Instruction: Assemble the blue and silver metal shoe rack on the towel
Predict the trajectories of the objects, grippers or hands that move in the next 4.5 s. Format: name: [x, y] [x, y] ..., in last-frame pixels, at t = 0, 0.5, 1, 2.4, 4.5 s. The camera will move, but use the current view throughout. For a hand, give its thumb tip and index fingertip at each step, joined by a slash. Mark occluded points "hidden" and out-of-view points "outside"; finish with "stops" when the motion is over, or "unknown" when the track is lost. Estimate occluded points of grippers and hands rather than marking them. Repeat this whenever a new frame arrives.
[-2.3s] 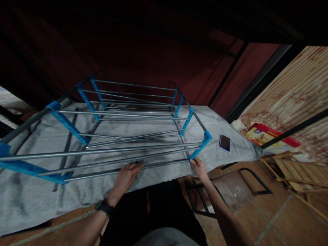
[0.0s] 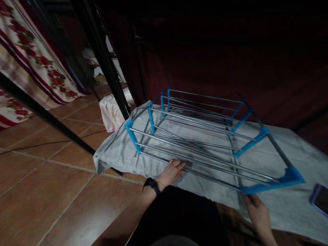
blue and silver metal shoe rack: [200, 139] [201, 142] [200, 139] [197, 139] [196, 131]
left hand: [185, 173]/[189, 166] [139, 155]/[139, 146] [140, 158]/[142, 149] [139, 144]/[140, 140] unknown
right hand: [245, 196]/[244, 194] [247, 199]/[244, 196] [246, 197]/[243, 194] [176, 162]/[168, 152] [263, 191]/[258, 178]

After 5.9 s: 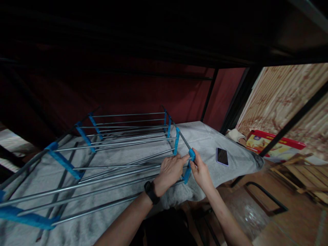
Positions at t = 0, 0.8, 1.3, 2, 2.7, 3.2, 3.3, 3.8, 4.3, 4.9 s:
blue and silver metal shoe rack: [126, 157] [132, 158] [127, 161] [129, 158] [126, 157] [126, 157] [126, 157] [126, 157] [128, 156] [131, 155]
left hand: [182, 164]/[189, 158] [184, 169]/[185, 158] outside [133, 144]/[137, 139] [172, 138]/[175, 137] [173, 135]/[176, 135] [173, 135]/[176, 135] [174, 135]/[175, 138] [171, 140]/[175, 138] [46, 146]/[50, 142]
right hand: [191, 163]/[192, 149] [190, 166]/[194, 151] [196, 154]/[195, 148] [177, 134]/[175, 133] [177, 133]/[175, 132] [176, 133]/[174, 132] [176, 133]/[174, 132] [177, 134]/[174, 132] [177, 132]/[176, 130] [140, 163]/[137, 166]

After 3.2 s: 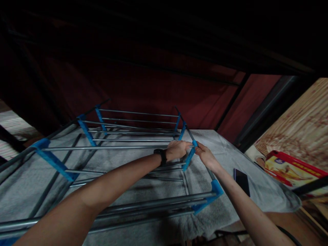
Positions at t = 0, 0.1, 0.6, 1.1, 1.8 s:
left hand: [189, 148]/[193, 148] [189, 149]/[192, 149] [190, 149]/[190, 152] [188, 157]/[192, 154] [21, 149]/[37, 139]
right hand: [194, 147]/[191, 144] [194, 147]/[191, 144] [194, 148]/[190, 143] [195, 146]/[192, 142] [143, 177]/[140, 179]

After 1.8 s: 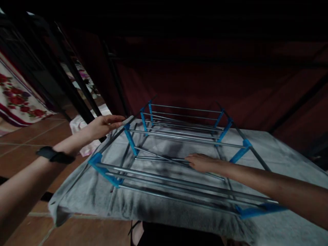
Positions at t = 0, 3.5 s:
silver metal rod: [177, 162] [178, 149]
left hand: [126, 126]/[127, 121] [232, 157]/[234, 159]
right hand: [187, 164]/[184, 164] [250, 149]/[239, 151]

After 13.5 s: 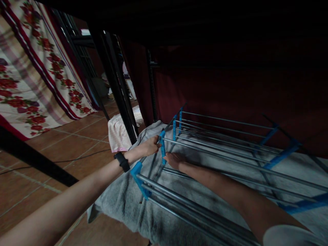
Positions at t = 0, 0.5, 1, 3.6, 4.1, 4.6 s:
left hand: [163, 146]/[161, 145] [166, 157]/[164, 154] [167, 154]/[166, 156] unknown

